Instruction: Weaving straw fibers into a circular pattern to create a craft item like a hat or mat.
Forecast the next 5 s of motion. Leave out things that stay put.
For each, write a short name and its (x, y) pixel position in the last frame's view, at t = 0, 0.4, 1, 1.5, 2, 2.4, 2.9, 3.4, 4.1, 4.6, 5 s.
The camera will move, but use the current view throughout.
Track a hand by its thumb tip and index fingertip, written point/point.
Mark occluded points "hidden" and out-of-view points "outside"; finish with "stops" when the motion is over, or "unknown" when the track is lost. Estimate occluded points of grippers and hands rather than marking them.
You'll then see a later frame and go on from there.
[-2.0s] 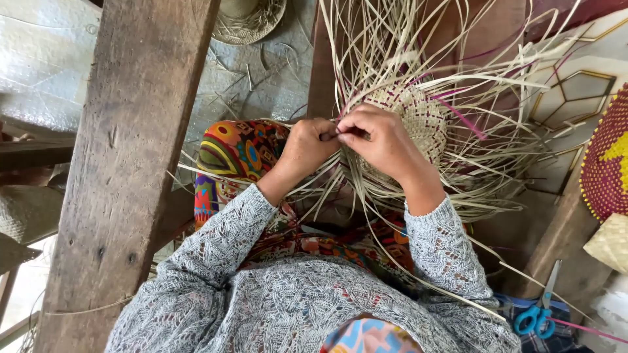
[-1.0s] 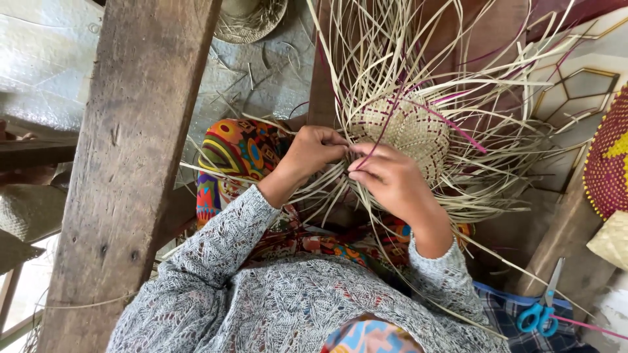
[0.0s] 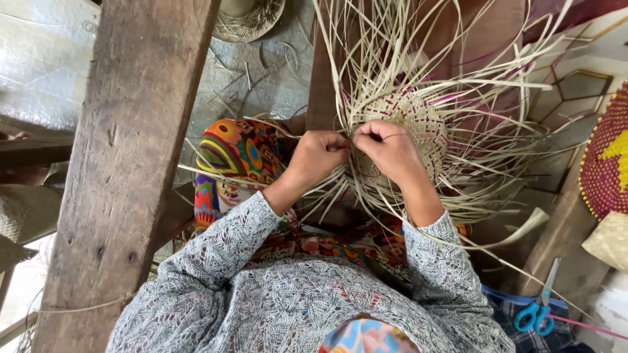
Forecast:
left hand: (350, 150)/(352, 145) (353, 145)/(350, 142) (357, 145)/(353, 138) (353, 145)/(351, 141) (356, 143)/(355, 137) (354, 143)/(355, 138) (355, 150)/(356, 147) (363, 148)/(358, 146) (355, 152)/(351, 151) (353, 142)/(354, 143) (353, 144)/(351, 147)
right hand: (355, 142)/(353, 143) (357, 150)/(353, 153) (361, 148)/(364, 150) (387, 151)/(388, 153) (360, 155)/(368, 160) (365, 155)/(362, 157) (363, 137)/(360, 143) (364, 135)/(361, 144) (354, 137)/(356, 134) (364, 137)/(367, 133) (359, 147)/(358, 145)

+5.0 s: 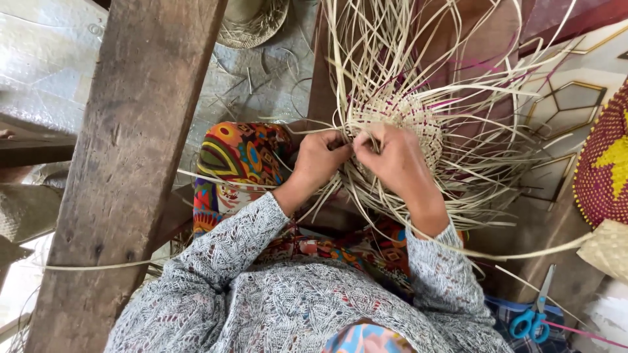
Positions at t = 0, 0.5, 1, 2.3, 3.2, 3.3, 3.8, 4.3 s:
left hand: (352, 147)/(349, 150) (347, 142)/(345, 142) (349, 146)/(344, 146) (358, 144)/(342, 148) (354, 134)/(347, 130) (355, 134)/(349, 132) (349, 140)/(353, 130) (349, 138)/(352, 134)
right hand: (357, 150)/(356, 148) (376, 151)/(378, 155) (364, 170)/(364, 170) (357, 118)/(361, 122) (369, 141)/(368, 133) (357, 145)/(356, 139) (361, 134)/(357, 129) (338, 137)/(338, 130)

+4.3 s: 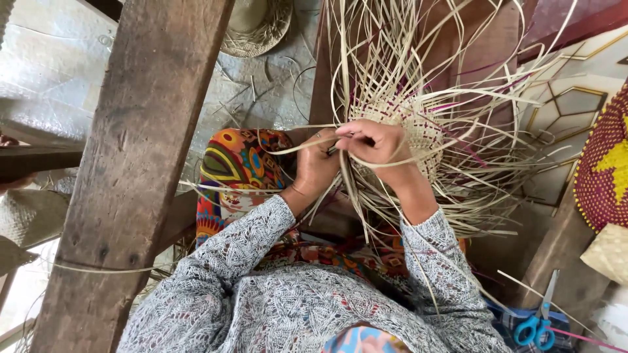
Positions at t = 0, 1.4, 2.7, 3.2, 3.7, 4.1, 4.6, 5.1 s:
left hand: (349, 143)/(351, 139) (271, 138)/(270, 152) (337, 152)/(330, 149) (326, 156)/(319, 157) (318, 157)/(313, 158) (340, 147)/(335, 146) (341, 148)/(341, 144) (342, 145)/(342, 143)
right hand: (337, 142)/(337, 135) (341, 170)/(342, 156) (346, 166)/(352, 147) (346, 165)/(349, 148) (346, 164)/(350, 145) (354, 156)/(354, 145) (341, 140)/(338, 138) (345, 166)/(347, 165)

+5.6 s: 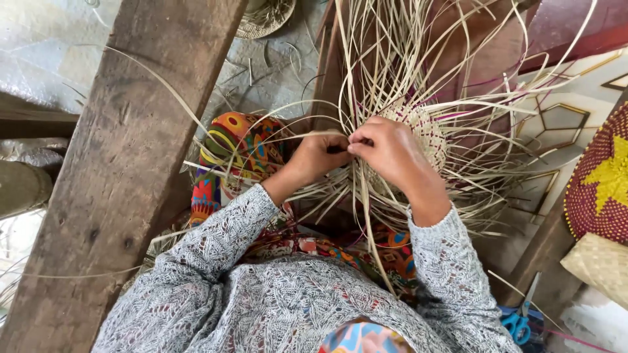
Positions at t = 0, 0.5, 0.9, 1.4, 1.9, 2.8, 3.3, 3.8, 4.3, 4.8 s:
left hand: (356, 155)/(354, 151) (360, 154)/(356, 151) (354, 156)/(356, 152) (357, 156)/(359, 149) (359, 153)/(359, 154) (359, 155)/(358, 147) (359, 151)/(357, 148) (356, 147)/(354, 150) (358, 156)/(353, 159) (356, 162)/(347, 166)
right hand: (352, 150)/(352, 148) (346, 171)/(352, 179) (339, 206)/(337, 203) (355, 171)/(362, 169) (373, 155)/(365, 156) (357, 140)/(360, 141) (353, 179)/(360, 182) (366, 164)/(366, 160) (362, 145)/(360, 150) (350, 154)/(350, 158)

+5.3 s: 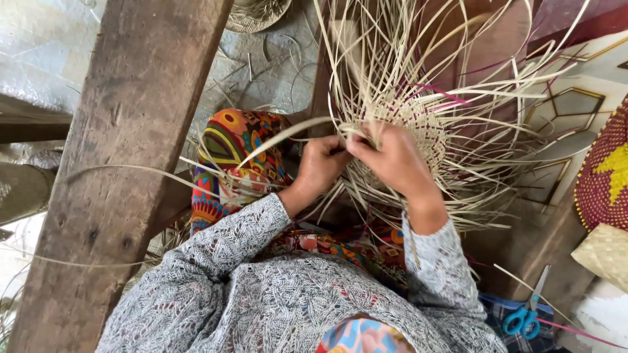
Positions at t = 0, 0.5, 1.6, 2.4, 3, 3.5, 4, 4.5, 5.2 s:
partly woven straw hat with loose cream and magenta strands: (398, 141) (398, 142) (398, 135) (409, 136) (411, 138) (411, 137) (410, 136) stops
left hand: (355, 151)/(353, 156) (350, 152)/(351, 156) (355, 136)/(356, 127) (366, 151)/(376, 140) (369, 151)/(365, 132) (367, 152)/(369, 139) (364, 150)/(371, 137) (365, 144)/(368, 132) (363, 133)/(362, 128)
right hand: (350, 148)/(362, 160) (381, 158)/(388, 166) (536, 156)/(467, 224) (391, 141)/(391, 141) (388, 148)/(375, 149) (371, 135)/(368, 138) (381, 133)/(378, 130) (385, 133)/(388, 132) (384, 135)/(383, 137)

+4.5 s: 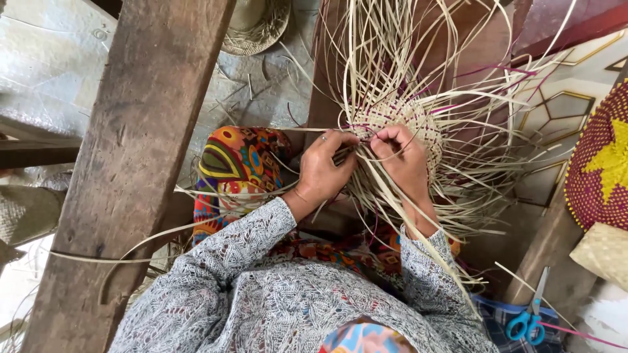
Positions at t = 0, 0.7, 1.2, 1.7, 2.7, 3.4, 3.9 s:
partly woven straw hat with loose cream and magenta strands: (396, 141) (394, 140) (391, 139) (393, 141) (385, 151) stops
left hand: (356, 153)/(357, 141) (354, 142)/(353, 138) (350, 132)/(348, 124) (351, 136)/(350, 134) (336, 145)/(332, 143) (340, 146)/(340, 143) (343, 152)/(344, 149)
right hand: (374, 141)/(377, 140) (371, 142)/(371, 145) (435, 129)/(433, 135) (342, 127)/(338, 123) (348, 161)/(354, 166) (359, 159)/(360, 161) (357, 165)/(359, 168)

